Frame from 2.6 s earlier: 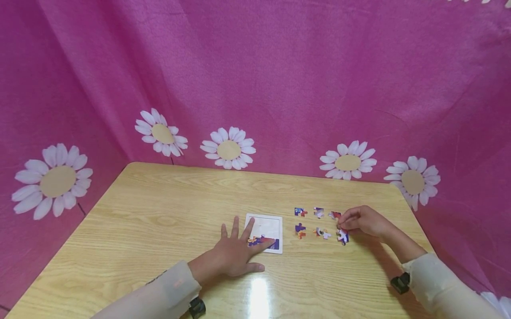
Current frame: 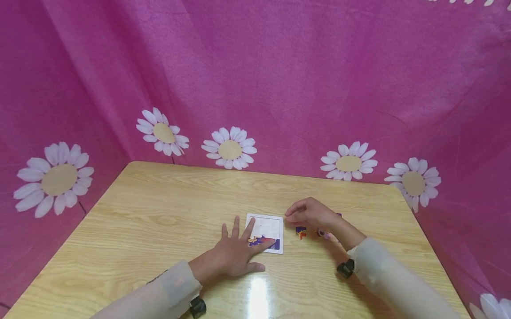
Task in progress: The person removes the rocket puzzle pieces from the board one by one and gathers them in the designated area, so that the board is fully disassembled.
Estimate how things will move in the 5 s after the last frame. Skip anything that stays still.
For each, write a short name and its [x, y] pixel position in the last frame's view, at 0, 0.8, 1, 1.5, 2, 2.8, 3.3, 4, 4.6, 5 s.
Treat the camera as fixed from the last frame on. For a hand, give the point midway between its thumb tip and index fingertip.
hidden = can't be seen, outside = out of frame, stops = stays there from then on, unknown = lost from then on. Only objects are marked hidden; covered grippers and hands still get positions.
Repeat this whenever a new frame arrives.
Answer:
right hand: [289, 216] [269, 219] [269, 220] [269, 221] [269, 220] [255, 226] [254, 227] stops

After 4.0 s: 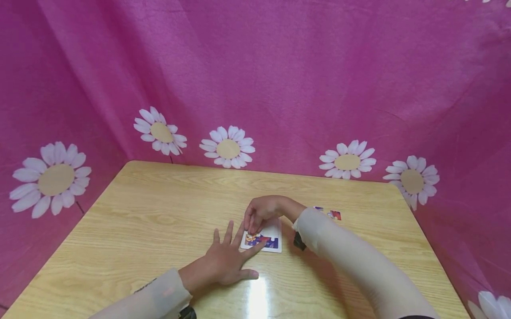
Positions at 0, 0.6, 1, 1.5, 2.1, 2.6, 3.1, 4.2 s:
orange and purple puzzle piece: [251, 239] [252, 239] [252, 239] [255, 234] [269, 235] [279, 237] [289, 240] [304, 250]
right hand: [252, 228] [253, 232] [252, 230] [256, 226] [270, 226] [279, 228] [288, 230] [302, 238]

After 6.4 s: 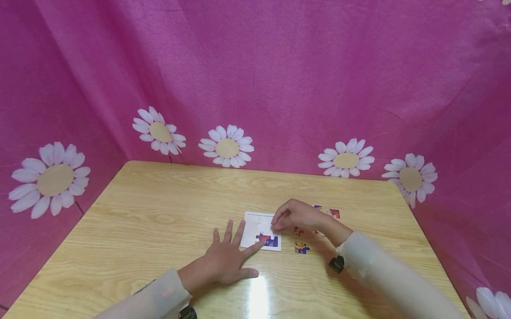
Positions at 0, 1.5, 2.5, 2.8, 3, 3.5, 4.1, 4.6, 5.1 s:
red and purple puzzle piece: [263, 238] [263, 238] [263, 238] [263, 238] [263, 238] [261, 238] [263, 235] [270, 232] [283, 234]
right hand: [276, 224] [265, 221] [263, 226] [264, 226] [263, 227] [262, 227] [263, 223] [272, 221] [284, 222]

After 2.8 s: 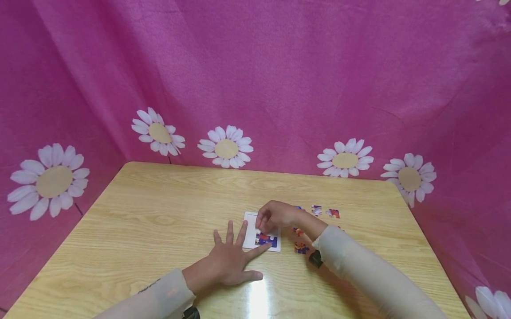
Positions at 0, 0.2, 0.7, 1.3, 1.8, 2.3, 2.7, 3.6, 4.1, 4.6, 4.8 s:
red and purple puzzle piece: [263, 238] [263, 238] [261, 238] [263, 236] [269, 233] [283, 234] [298, 237] [321, 247] stops
right hand: [263, 227] [263, 228] [261, 228] [263, 224] [271, 222] [284, 222] [297, 224] [319, 232] stops

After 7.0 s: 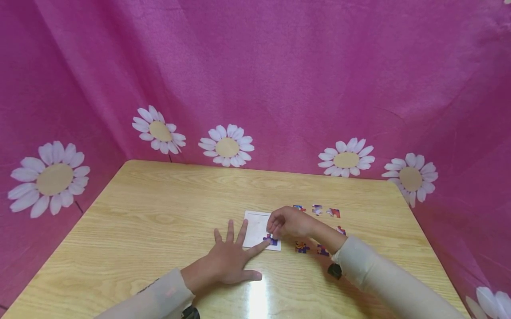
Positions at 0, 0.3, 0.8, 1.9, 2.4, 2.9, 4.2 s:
dark blue corner puzzle piece: [271, 240] [271, 240] [272, 241] [272, 242] [276, 240] [296, 241] [343, 253]
right hand: [274, 230] [274, 231] [273, 232] [272, 233] [276, 231] [294, 231] [338, 243]

